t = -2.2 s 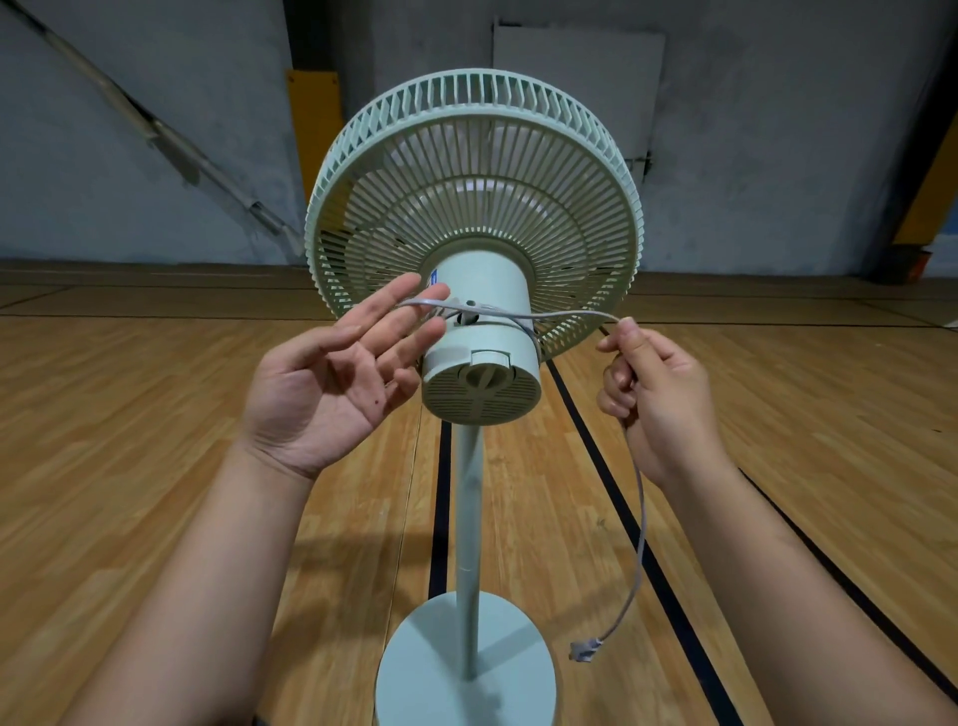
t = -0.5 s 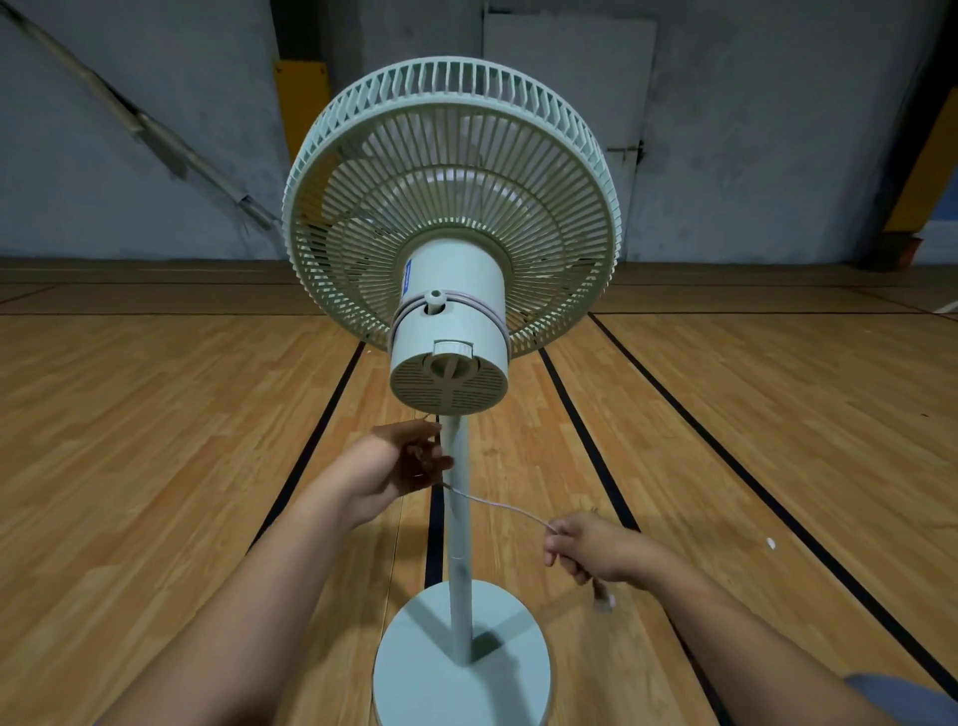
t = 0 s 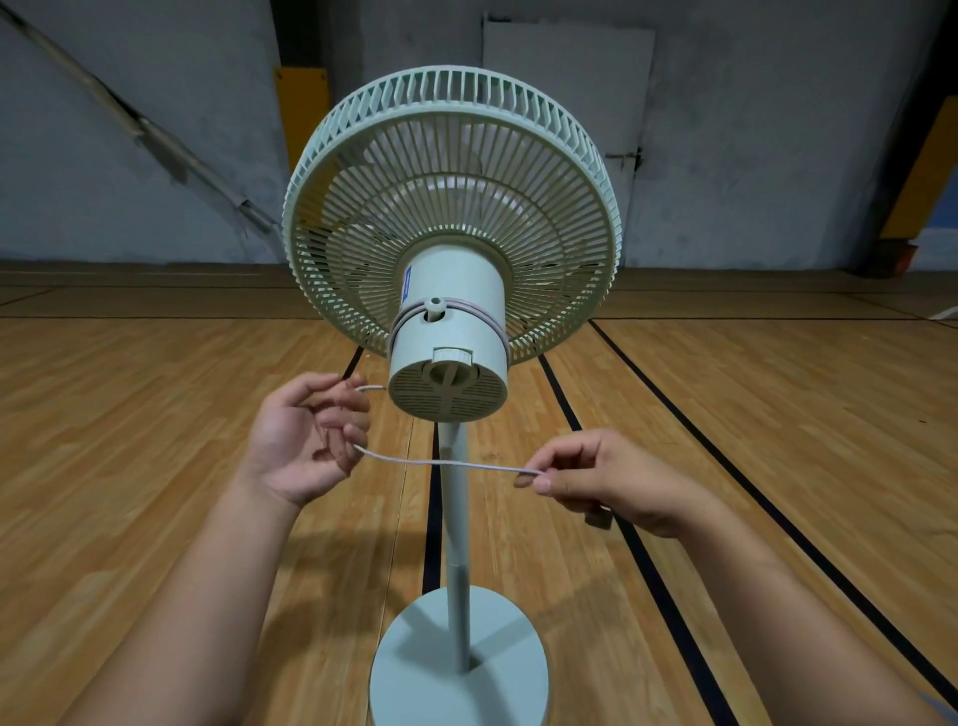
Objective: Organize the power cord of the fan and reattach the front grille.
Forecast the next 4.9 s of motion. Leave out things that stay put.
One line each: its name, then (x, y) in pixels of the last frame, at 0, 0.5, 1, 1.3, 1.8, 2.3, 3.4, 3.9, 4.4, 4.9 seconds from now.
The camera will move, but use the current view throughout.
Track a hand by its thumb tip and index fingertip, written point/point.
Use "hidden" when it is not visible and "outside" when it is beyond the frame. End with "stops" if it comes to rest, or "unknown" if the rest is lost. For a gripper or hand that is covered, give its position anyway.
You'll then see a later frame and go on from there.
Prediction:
mint green pedestal fan: (452, 307) (452, 307) (452, 307) (452, 307) (458, 302) (460, 305) (504, 317) (507, 317) (505, 315) (493, 311)
gray power cord with plug: (419, 461) (487, 283) (515, 329) (512, 330) (406, 347) stops
left hand: (348, 381)/(356, 380) (351, 337)/(408, 319) (371, 363)/(385, 352) (424, 411)/(428, 396) (471, 416)/(465, 414) (462, 410)/(453, 410) (499, 429)/(501, 418) (493, 530)/(468, 523) (521, 423)/(490, 420) (504, 445)/(512, 443)
right hand: (530, 483)/(520, 481) (567, 331)/(549, 338) (516, 416)/(498, 427) (489, 446)/(468, 448) (501, 484)/(491, 497) (454, 505)/(446, 475) (473, 522)/(483, 479) (490, 545)/(486, 517) (489, 551)/(487, 528) (486, 546)/(489, 513)

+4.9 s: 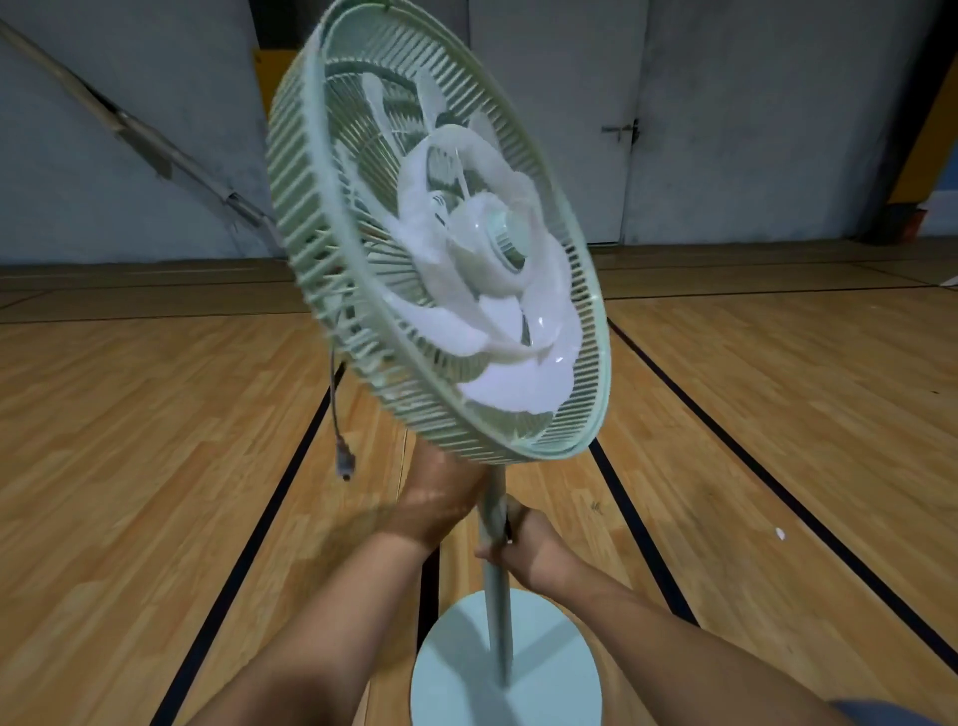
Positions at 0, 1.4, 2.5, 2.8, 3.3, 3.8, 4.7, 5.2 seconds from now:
mint green pedestal fan: (461, 299) (481, 302) (476, 300) (491, 314) (481, 314) (474, 310) (564, 679) (564, 679)
left hand: (489, 446)/(496, 444) (453, 467)/(452, 493) (400, 407)/(395, 394) (402, 422)/(416, 408) (385, 411)/(413, 415) (376, 404)/(411, 409) (513, 492)/(501, 497) (707, 506)/(692, 479)
right hand: (476, 552)/(479, 517) (459, 524)/(484, 501) (567, 384)/(557, 363) (566, 409)/(551, 387) (559, 421)/(541, 400) (564, 412)/(545, 387) (577, 462)/(574, 435) (785, 455)/(768, 436)

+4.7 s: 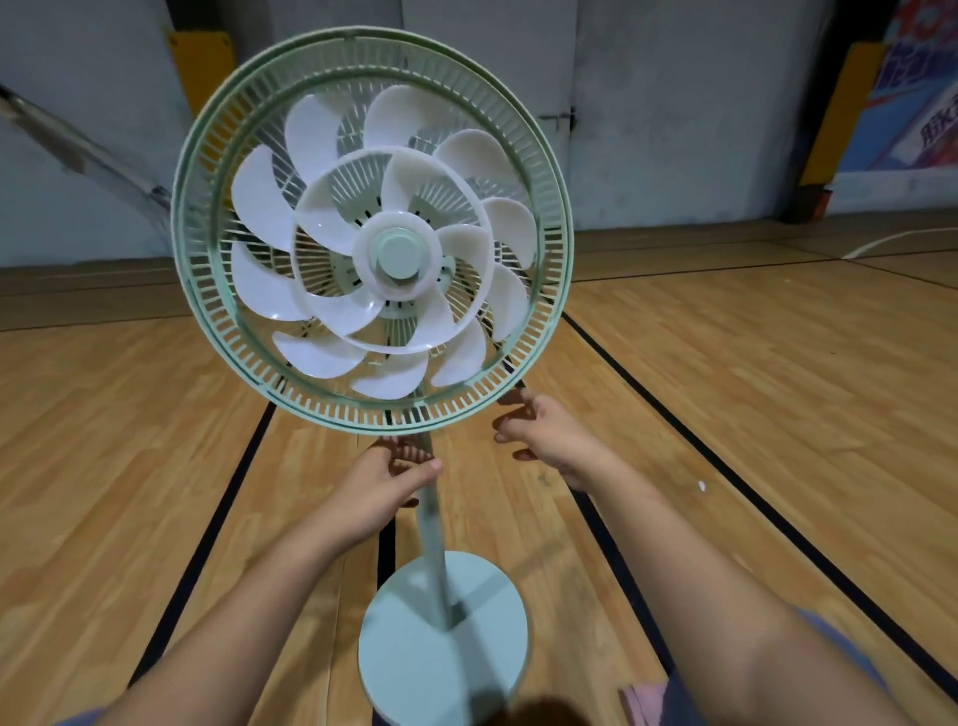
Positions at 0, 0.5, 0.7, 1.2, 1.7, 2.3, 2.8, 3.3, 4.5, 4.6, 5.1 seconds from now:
round front fan grille: hidden hidden outside outside outside outside outside outside (790, 422) (742, 398) (525, 296)
left hand: (438, 459)/(430, 466) (594, 453)/(586, 433) (719, 455)/(717, 433) outside outside outside outside outside (595, 359)/(592, 360) (550, 342)/(549, 339) (301, 256)/(319, 262)
right hand: (497, 429)/(494, 406) (659, 407)/(648, 392) (795, 439)/(781, 423) outside outside outside outside outside outside (937, 419)/outside (696, 292)/(728, 222)

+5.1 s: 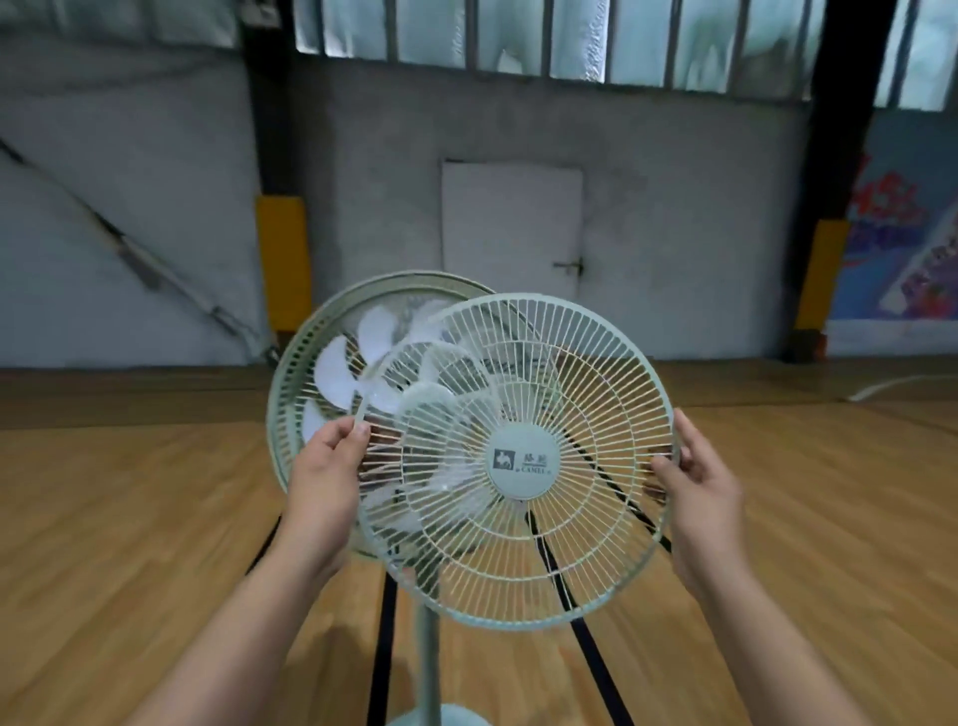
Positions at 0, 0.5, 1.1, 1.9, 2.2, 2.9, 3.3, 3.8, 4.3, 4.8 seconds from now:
round front fan grille: (521, 461) (430, 427) (434, 438) (427, 440) (433, 434) (432, 427) (430, 424) (431, 420) stops
left hand: (360, 421)/(370, 422) (266, 415)/(285, 411) (269, 430)/(288, 420) (259, 440)/(284, 432) (263, 432)/(283, 420) (272, 431)/(273, 431) (272, 429)/(274, 425) (284, 424)/(277, 422) (286, 416)/(287, 415) (285, 421)/(298, 410)
right hand: (657, 462)/(676, 411) (555, 450)/(555, 431) (549, 472)/(548, 450) (541, 483)/(549, 455) (545, 481)/(552, 454) (550, 466)/(550, 438) (549, 463)/(549, 438) (549, 459)/(549, 452) (555, 450)/(555, 453) (547, 452)/(552, 471)

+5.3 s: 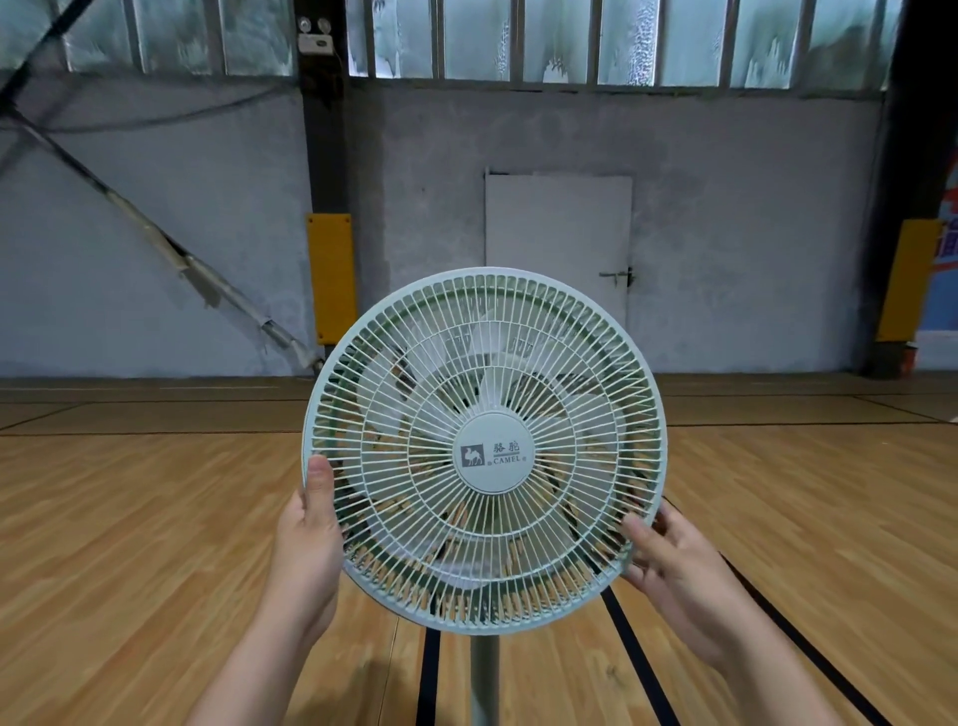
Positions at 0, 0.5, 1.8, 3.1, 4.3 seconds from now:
left hand: (312, 449)/(336, 450) (403, 523)/(385, 597) (344, 350)/(363, 400) (489, 267)/(436, 327) (280, 439)/(366, 454)
right hand: (622, 521)/(615, 492) (616, 536)/(611, 499) (630, 340)/(602, 390) (507, 266)/(553, 320) (679, 405)/(621, 433)

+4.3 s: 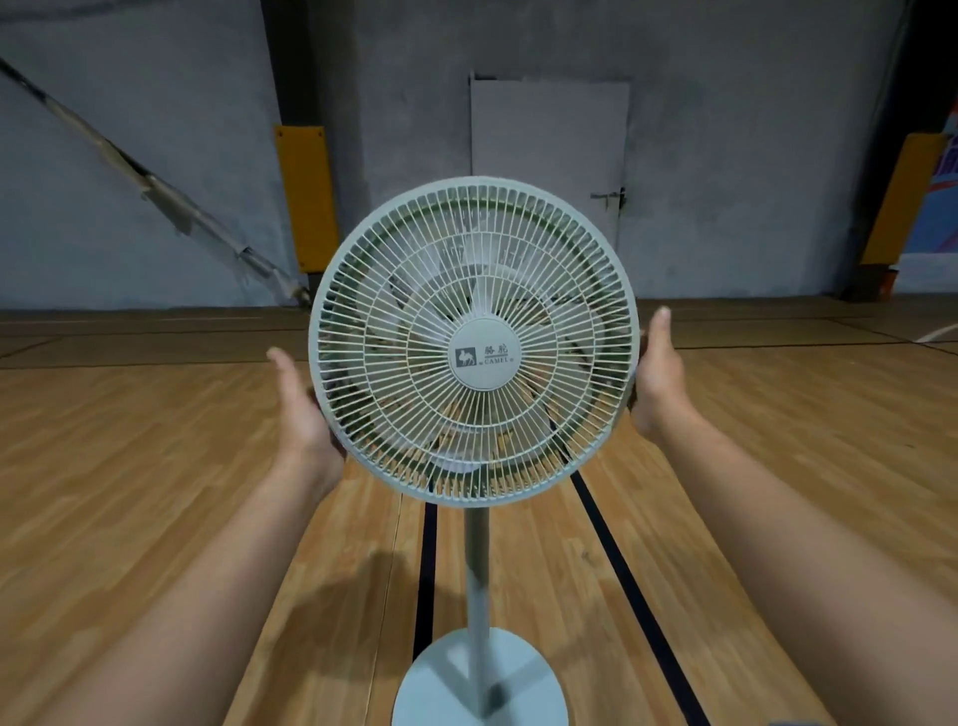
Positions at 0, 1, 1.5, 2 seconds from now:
round front fan grille: (482, 349) (491, 323) (483, 307) (482, 306)
right hand: (656, 311)/(601, 339) (460, 548)/(470, 527) (460, 505)/(479, 490) (461, 492)/(478, 478)

